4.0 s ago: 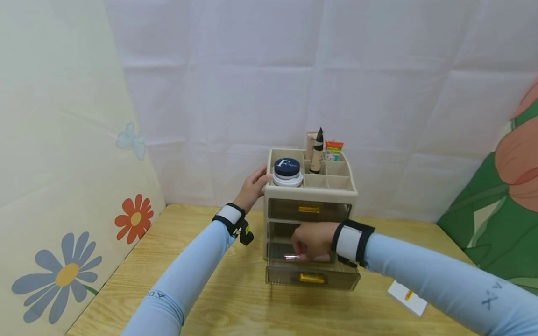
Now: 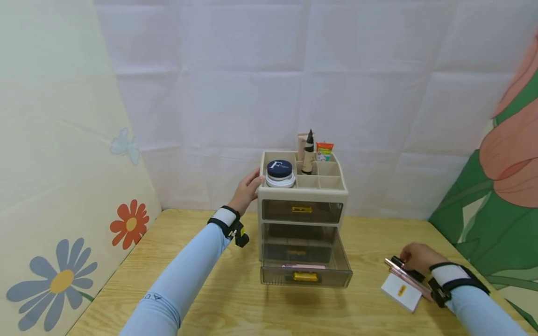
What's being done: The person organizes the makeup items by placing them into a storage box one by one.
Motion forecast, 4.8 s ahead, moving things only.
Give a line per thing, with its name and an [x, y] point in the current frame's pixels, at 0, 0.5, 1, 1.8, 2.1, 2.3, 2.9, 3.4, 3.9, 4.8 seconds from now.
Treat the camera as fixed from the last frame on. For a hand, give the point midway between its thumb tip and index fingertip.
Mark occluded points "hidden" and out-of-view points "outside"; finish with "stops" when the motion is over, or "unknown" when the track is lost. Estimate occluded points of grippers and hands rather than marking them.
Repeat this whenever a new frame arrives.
black lipstick tube: hidden hidden [410, 260] [386, 234] [360, 231] [345, 231] [311, 242] [301, 251] [299, 255] [300, 260]

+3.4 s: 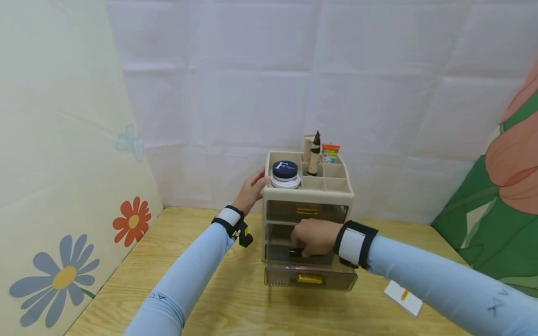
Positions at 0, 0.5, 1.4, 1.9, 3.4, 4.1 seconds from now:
right hand: [313, 254] [310, 258] [311, 263] [314, 247] [414, 251] unknown

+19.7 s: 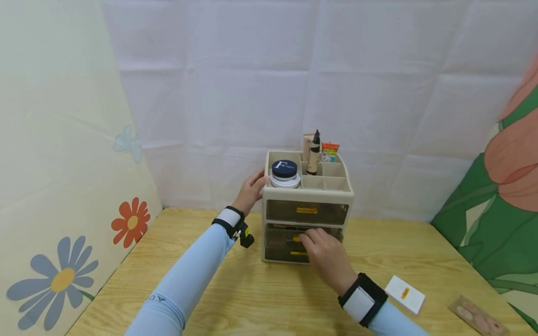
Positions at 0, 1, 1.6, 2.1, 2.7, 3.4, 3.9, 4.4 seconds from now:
translucent drawer with gold handle: [300, 254] [300, 254] [300, 253] [301, 254] [300, 255] [303, 267] [304, 279] [305, 283]
right hand: [316, 241] [311, 240] [312, 254] [312, 253] [312, 258] [314, 279] [315, 294] [316, 299]

